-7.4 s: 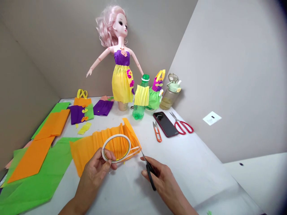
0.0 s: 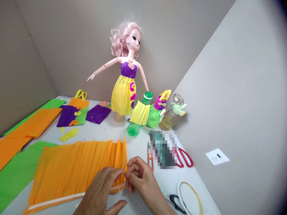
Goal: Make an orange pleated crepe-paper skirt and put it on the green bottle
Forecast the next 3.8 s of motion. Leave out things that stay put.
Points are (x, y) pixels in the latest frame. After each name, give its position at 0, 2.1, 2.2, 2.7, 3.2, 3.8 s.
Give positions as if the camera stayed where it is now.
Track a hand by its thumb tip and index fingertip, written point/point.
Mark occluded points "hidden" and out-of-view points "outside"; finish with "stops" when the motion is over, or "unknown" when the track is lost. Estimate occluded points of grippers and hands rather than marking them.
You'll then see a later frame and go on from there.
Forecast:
orange pleated crepe paper: (80, 170) (78, 162) (77, 162) (79, 161) stops
white tape backing strip: (77, 196) (71, 187) (70, 187) (72, 185) (72, 184) (74, 184)
left hand: (117, 192)/(122, 174) (106, 177)/(113, 168) (107, 177)/(113, 168) (107, 177)/(112, 167) (107, 177)/(114, 169) (104, 176)/(113, 170)
right hand: (123, 173)/(128, 168) (137, 182)/(140, 196) (125, 165)/(129, 177) (118, 167)/(116, 182) (114, 173)/(115, 183) (115, 175)/(117, 183)

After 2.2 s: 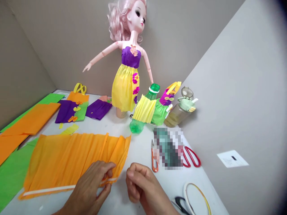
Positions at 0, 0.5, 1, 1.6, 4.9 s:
right hand: (127, 169)/(131, 181) (119, 170)/(117, 185) (115, 178)/(117, 186) (116, 178)/(118, 186) (164, 148)/(174, 137)

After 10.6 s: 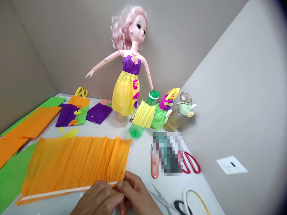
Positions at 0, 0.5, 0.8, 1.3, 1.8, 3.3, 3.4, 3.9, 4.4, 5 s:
white tape backing strip: (74, 190) (75, 190) (74, 192) (73, 197) (71, 195) (67, 194) (67, 195) (68, 194) stops
right hand: (115, 183)/(112, 187) (114, 184)/(109, 186) (115, 188)/(113, 191) (118, 187)/(112, 188) (119, 188)/(115, 188) (115, 188)/(116, 192) (115, 187)/(116, 192) (112, 189)/(116, 193) (111, 191)/(115, 193) (111, 193)/(116, 194)

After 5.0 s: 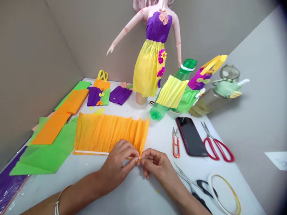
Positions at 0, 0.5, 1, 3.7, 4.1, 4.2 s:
orange pleated crepe paper: (111, 134) (111, 134) (110, 134) (161, 176) (161, 174) (161, 170)
white tape backing strip: (106, 153) (106, 154) (105, 154) (61, 113) stops
left hand: (137, 157)/(137, 162) (137, 157)/(137, 160) (135, 155)/(136, 159) (96, 166)/(104, 167) (123, 183)/(136, 180) (130, 184)/(140, 178)

